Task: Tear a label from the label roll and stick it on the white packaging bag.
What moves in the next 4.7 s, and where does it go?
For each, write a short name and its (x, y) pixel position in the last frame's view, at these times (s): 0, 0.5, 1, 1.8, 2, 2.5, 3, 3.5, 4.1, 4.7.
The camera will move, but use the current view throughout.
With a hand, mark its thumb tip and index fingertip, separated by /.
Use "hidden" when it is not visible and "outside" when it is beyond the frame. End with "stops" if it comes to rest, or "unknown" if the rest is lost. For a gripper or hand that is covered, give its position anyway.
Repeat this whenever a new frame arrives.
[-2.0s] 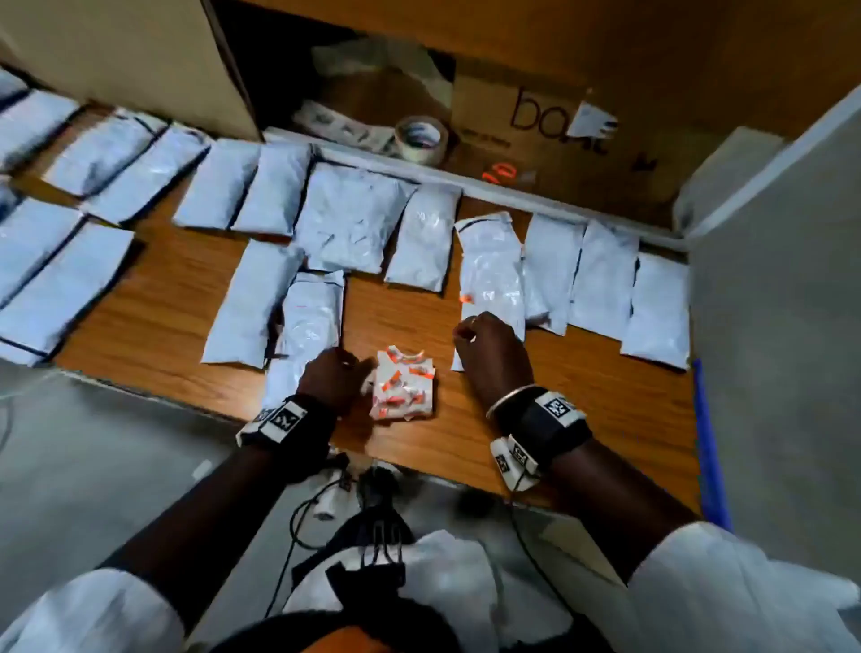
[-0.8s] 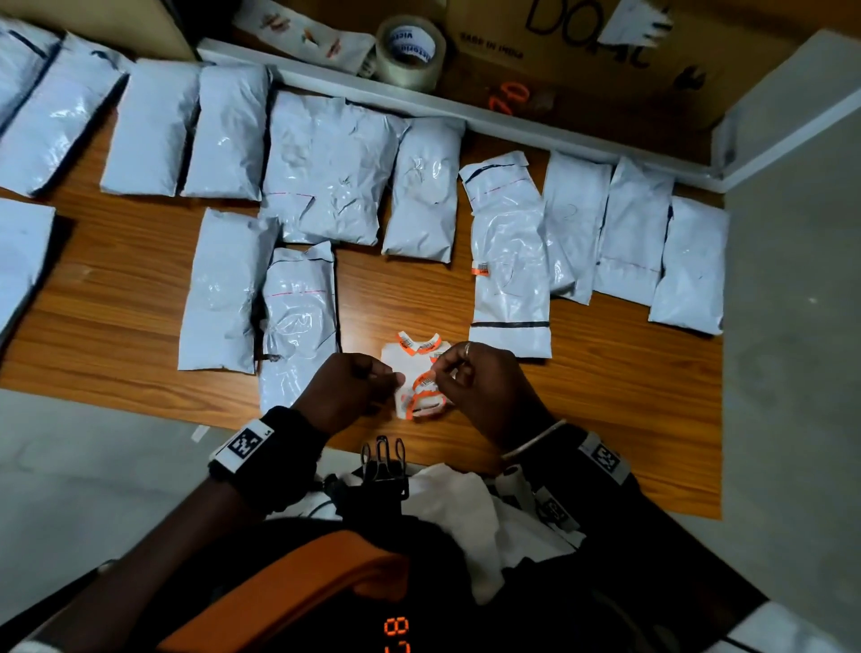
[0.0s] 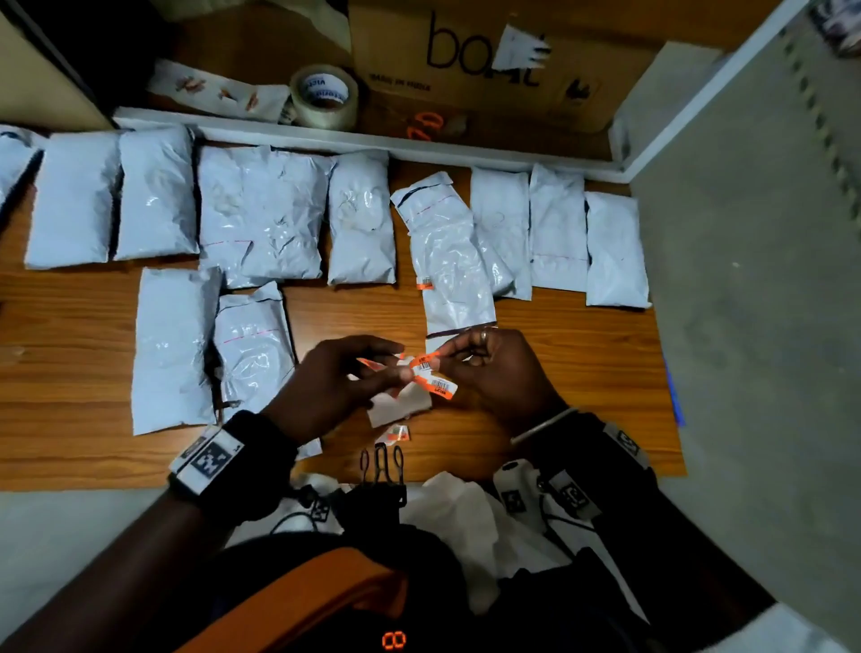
roll of orange and white labels: (404, 386) (387, 387) (397, 389) (398, 385) (400, 384) (404, 388) (415, 390) (428, 361) stops
white packaging bag: (616, 250) (616, 250) (616, 250) (616, 250) (616, 250) (616, 250) (616, 250) (616, 250) (616, 250) (637, 258)
orange barcode label: hidden hidden hidden hidden hidden hidden (438, 368) (498, 345) (659, 236) (661, 244)
left hand: (409, 373)/(406, 358) (359, 399)/(366, 391) (383, 388)/(380, 379) (379, 353)/(370, 372) (380, 373)/(366, 372) (385, 379)/(370, 377) (377, 383)/(373, 381) (417, 304)/(403, 324) (606, 232)/(620, 234) (629, 251)/(622, 256)
right hand: (434, 361)/(441, 356) (409, 359)/(413, 358) (422, 371)/(427, 369) (427, 366)/(434, 363) (428, 366)/(434, 362) (434, 372)/(443, 367) (441, 371)/(449, 368) (505, 344)/(513, 345) (666, 231)/(662, 243) (644, 260)/(667, 250)

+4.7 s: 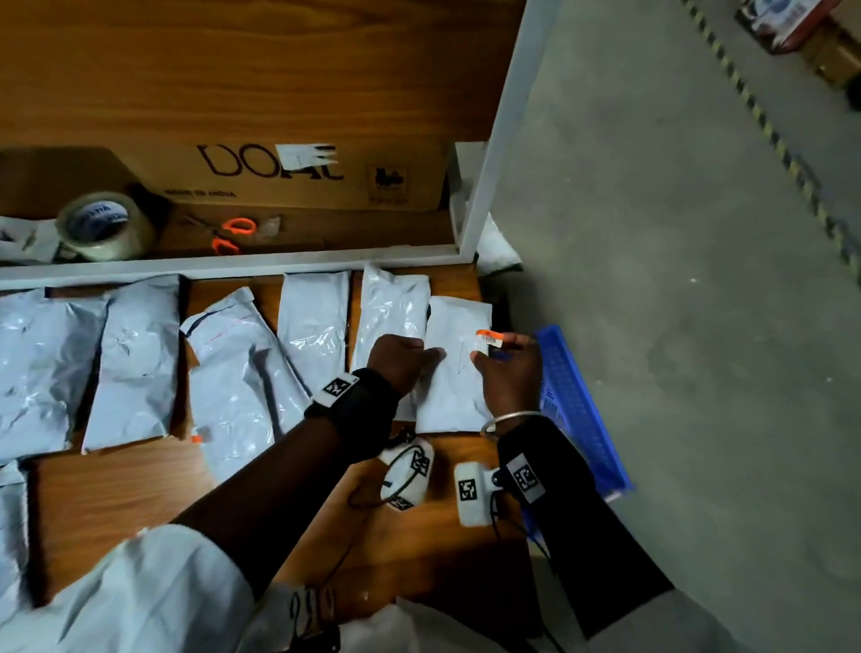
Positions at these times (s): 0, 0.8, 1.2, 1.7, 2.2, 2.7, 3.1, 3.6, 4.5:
white packaging bag: (456, 364) (339, 456) (316, 500) (290, 511) (304, 501) (316, 499) (331, 483) (457, 401) (432, 331)
white packaging bag: (391, 312) (391, 312) (391, 312) (391, 312) (391, 312) (391, 312) (391, 312) (391, 312) (379, 340)
orange barcode label: (490, 338) (369, 464) (310, 496) (297, 497) (307, 486) (318, 483) (335, 467) (455, 388) (425, 324)
left hand: (445, 357)/(429, 369) (306, 476)/(307, 448) (267, 511)/(281, 484) (262, 526)/(265, 486) (261, 509)/(275, 471) (274, 500)/(286, 475) (294, 479)/(300, 455) (368, 400)/(350, 381) (367, 389)/(347, 377)
right hand: (474, 359)/(497, 344) (371, 471)/(386, 473) (309, 509)/(321, 511) (289, 513)/(304, 511) (329, 486)/(356, 451) (331, 489)/(361, 451) (353, 466)/(374, 436) (487, 421)/(499, 399) (404, 388)/(414, 372)

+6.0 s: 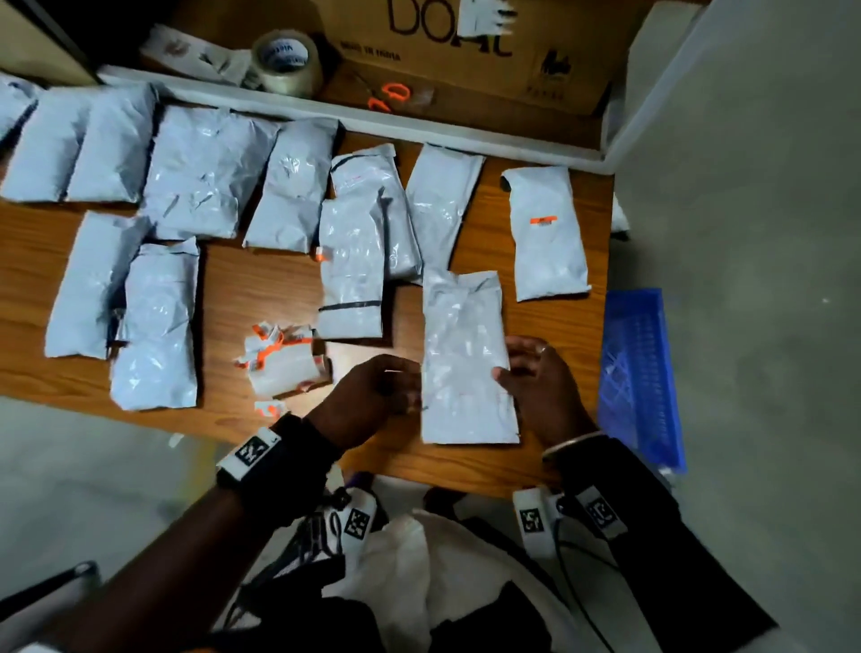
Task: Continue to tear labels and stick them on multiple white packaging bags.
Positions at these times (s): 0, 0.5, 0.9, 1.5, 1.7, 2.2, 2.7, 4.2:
roll of orange and white labels: (285, 362) (285, 362) (268, 359) (269, 356) (274, 354) (272, 359) (270, 360) (299, 350)
white packaging bag: (465, 357) (436, 373) (445, 371) stops
orange barcode label: hidden hidden hidden hidden hidden hidden (283, 344) (431, 359)
left hand: (406, 410)/(411, 381) (242, 384)/(228, 400) (238, 381)/(216, 373) (239, 357)/(231, 357) (248, 366)/(238, 360) (247, 366)/(248, 363) (241, 357)/(244, 364) (269, 364)/(224, 338)
right hand: (494, 369)/(507, 346) (458, 371)/(472, 354) (264, 350)/(263, 348) (254, 369)/(254, 375) (258, 371)/(257, 376) (278, 359)/(278, 359) (298, 347)/(309, 348) (449, 361)/(459, 363)

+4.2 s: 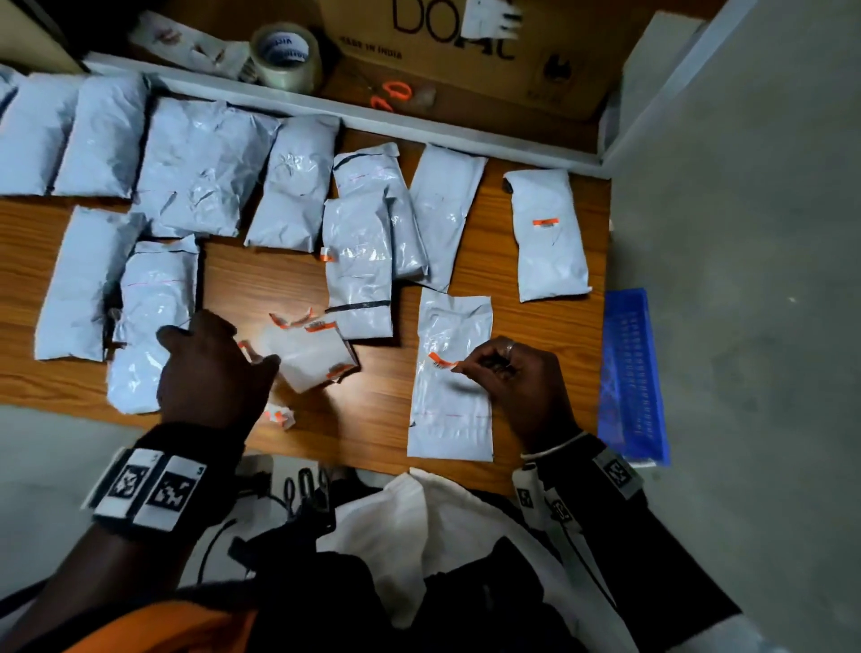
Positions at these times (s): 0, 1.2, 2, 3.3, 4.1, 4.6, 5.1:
roll of orange and white labels: (309, 353) (296, 328) stops
white packaging bag: (548, 233) (548, 233) (548, 233) (548, 233) (548, 233) (548, 233) (575, 251)
white packaging bag: (452, 377) (452, 377) (452, 377) (452, 377) (454, 376) (464, 322) (510, 249)
orange barcode label: (545, 224) (545, 224) (545, 224) (545, 224) (545, 224) (545, 224) (577, 245)
orange barcode label: (443, 362) (444, 368) (451, 366) (447, 371) (448, 372) (463, 319) (502, 247)
left hand: (278, 367)/(232, 341) (427, 360)/(431, 346) (447, 367)/(438, 354) (441, 368)/(428, 367) (427, 372)/(402, 387) (447, 323)/(437, 323) (485, 242)/(472, 249)
right hand: (461, 364)/(470, 366) (455, 369)/(474, 372) (459, 356)/(465, 369) (453, 370)/(464, 377) (470, 391)/(495, 388) (543, 296)/(555, 258) (558, 303)/(578, 265)

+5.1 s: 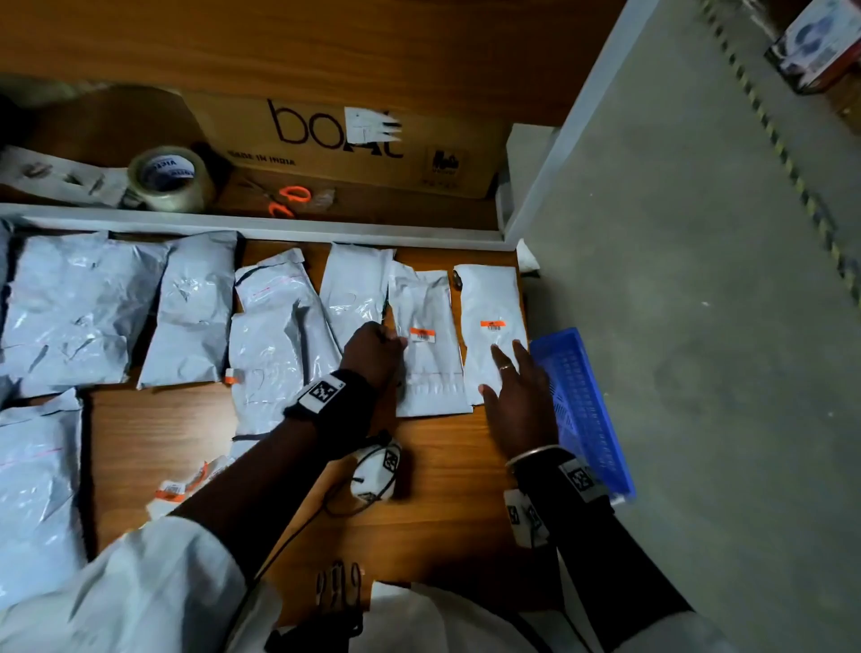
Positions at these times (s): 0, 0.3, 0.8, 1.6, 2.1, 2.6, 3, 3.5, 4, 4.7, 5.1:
roll of orange and white labels: (188, 489) (188, 489) (188, 489) (184, 527) (209, 516) (201, 501) (195, 491) stops
white packaging bag: (429, 341) (425, 325) stops
white packaging bag: (354, 289) (354, 289) (354, 289) (357, 304) (378, 348) (402, 472) stops
orange barcode label: hidden hidden hidden hidden hidden (241, 537) (308, 525) (352, 512) (352, 504) (369, 489) (374, 479)
left hand: (403, 338)/(392, 347) (404, 304)/(386, 319) (277, 467)/(290, 483) (169, 475)/(184, 528) (123, 509)/(166, 485) (239, 571)/(256, 508) (314, 543)/(313, 502) (335, 517)/(338, 494) (340, 522)/(341, 485) (345, 478)/(351, 484) (350, 480)/(355, 482)
right hand: (486, 387)/(498, 345) (483, 375)/(494, 335) (443, 412)/(439, 401) (355, 361)/(371, 356) (413, 386)/(416, 381) (436, 533)/(443, 535) (443, 494)/(445, 491) (376, 488)/(375, 492) (368, 505)/(366, 482) (368, 496)/(379, 482) (392, 471)/(388, 474)

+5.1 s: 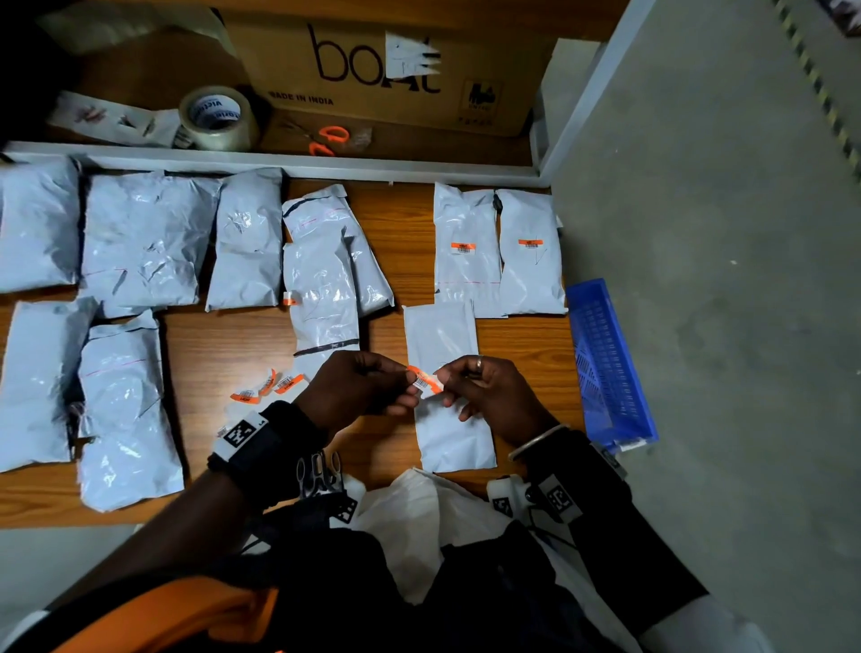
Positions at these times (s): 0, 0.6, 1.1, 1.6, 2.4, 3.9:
orange barcode label: (428, 381) (432, 379) (445, 365) (451, 355) (428, 380) (441, 369)
left hand: (409, 379)/(411, 383) (413, 380)/(417, 386) (406, 364)/(410, 371) (419, 363)/(421, 376) (416, 372)/(413, 365) (379, 348)/(388, 355)
right hand: (444, 375)/(439, 379) (446, 376)/(444, 371) (461, 364)/(460, 368) (468, 352)/(470, 357) (439, 375)/(447, 380) (436, 367)/(453, 370)

